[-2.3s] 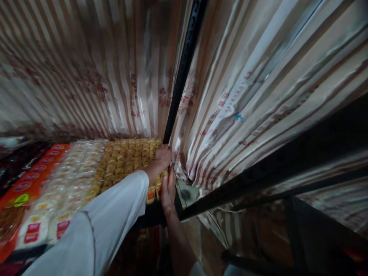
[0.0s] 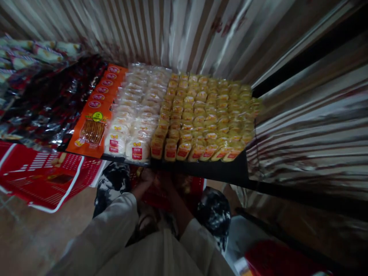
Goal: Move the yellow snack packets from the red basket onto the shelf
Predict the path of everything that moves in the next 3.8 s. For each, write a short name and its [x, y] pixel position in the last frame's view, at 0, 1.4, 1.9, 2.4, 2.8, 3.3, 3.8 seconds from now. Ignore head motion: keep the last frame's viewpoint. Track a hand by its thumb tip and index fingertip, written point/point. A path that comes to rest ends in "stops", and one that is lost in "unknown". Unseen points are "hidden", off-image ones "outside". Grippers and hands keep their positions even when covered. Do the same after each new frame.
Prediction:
yellow snack packet: hidden [172, 188] [196, 198] [212, 209] [222, 201] [242, 144] [281, 115]

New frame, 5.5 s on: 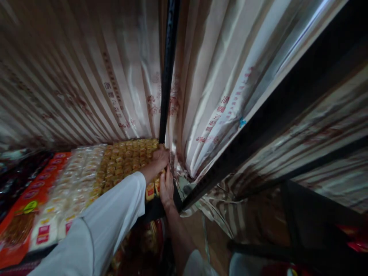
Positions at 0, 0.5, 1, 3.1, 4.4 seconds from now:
right hand: [164, 174]/[167, 166] [165, 174]/[169, 165] [170, 193]/[171, 182] [125, 255]/[123, 241] [145, 237]/[145, 227]

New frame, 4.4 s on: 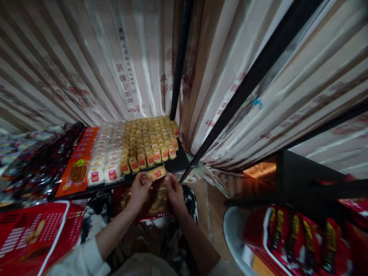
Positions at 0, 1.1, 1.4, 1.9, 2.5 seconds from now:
yellow snack packet: [156, 174] [178, 129] stops
left hand: [154, 177]/[148, 176] [178, 132]/[181, 132] [178, 134]/[180, 135] [178, 132]/[180, 132] [180, 131]/[181, 128]
right hand: [166, 178]/[165, 175] [172, 149]/[176, 141] stops

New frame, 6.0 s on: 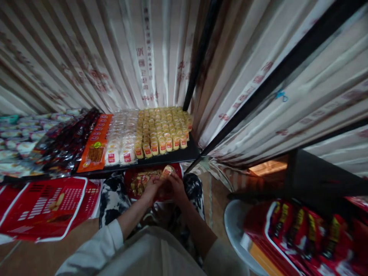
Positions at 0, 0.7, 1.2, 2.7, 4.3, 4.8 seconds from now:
yellow snack packet: [167, 172] [174, 164] [181, 141] [191, 126] stops
left hand: [165, 178]/[162, 178] [172, 165]/[171, 157] [178, 139]/[178, 133] [193, 126]/[196, 125] unknown
right hand: [167, 175]/[167, 174] [182, 165]/[179, 164] unknown

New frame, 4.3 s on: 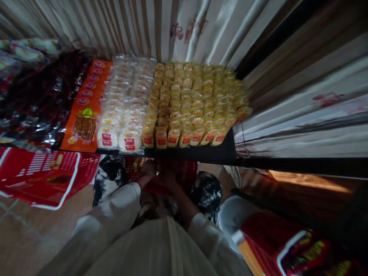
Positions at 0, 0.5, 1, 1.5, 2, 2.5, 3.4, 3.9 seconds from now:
yellow snack packet: hidden hidden [157, 169] [181, 174] [223, 127] [245, 119] [242, 118] [246, 120]

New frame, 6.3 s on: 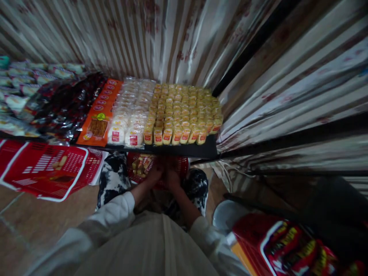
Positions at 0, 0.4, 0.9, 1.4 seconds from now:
yellow snack packet: hidden [174, 166] [183, 168] [205, 146]
left hand: [163, 168]/[164, 167] [161, 167]/[163, 168] [176, 170]/[176, 168] [202, 147]/[205, 140]
right hand: [166, 173]/[166, 165] [174, 169]/[173, 164] [187, 169]/[183, 165] [206, 163]/[213, 151]

